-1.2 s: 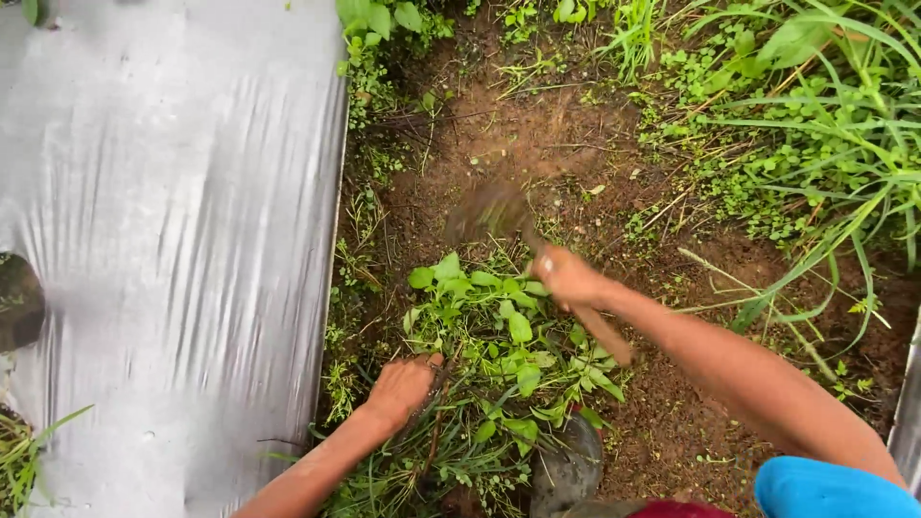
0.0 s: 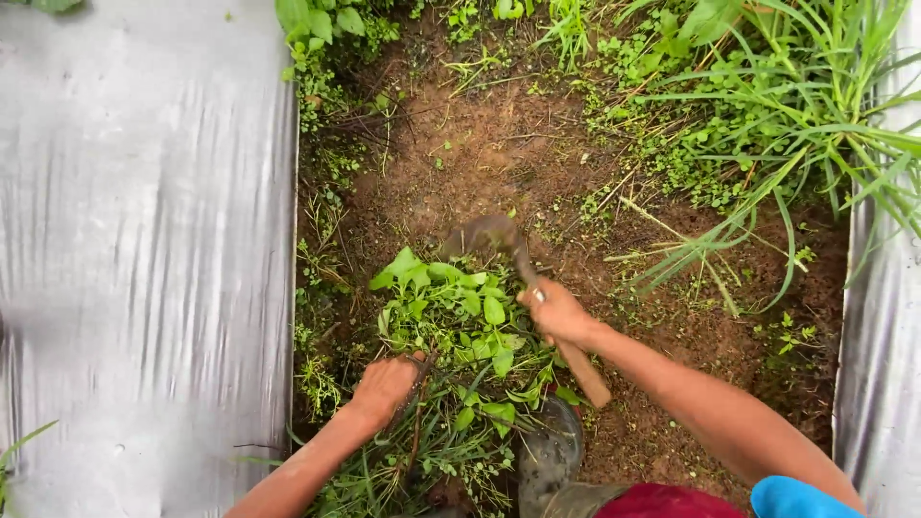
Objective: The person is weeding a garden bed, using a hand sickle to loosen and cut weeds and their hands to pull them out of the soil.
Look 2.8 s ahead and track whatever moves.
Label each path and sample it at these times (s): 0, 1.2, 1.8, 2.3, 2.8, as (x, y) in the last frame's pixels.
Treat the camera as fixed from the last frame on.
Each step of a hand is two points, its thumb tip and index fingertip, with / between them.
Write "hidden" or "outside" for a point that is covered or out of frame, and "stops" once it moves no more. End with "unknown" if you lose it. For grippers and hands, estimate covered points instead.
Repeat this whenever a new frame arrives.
hand sickle with wooden handle: (528, 278) (585, 256) (601, 318) stops
small leafy weed sprig: (401, 270) (401, 270) (372, 295) (562, 335) (594, 325)
left hand: (396, 381)/(402, 391) (408, 321)/(422, 272) (372, 350)/(391, 309) (515, 356)/(513, 334) (545, 385)/(539, 352)
right hand: (525, 301)/(521, 301) (578, 273)/(594, 267) (647, 304)/(637, 314) (709, 445)/(693, 454) (713, 415)/(700, 426)

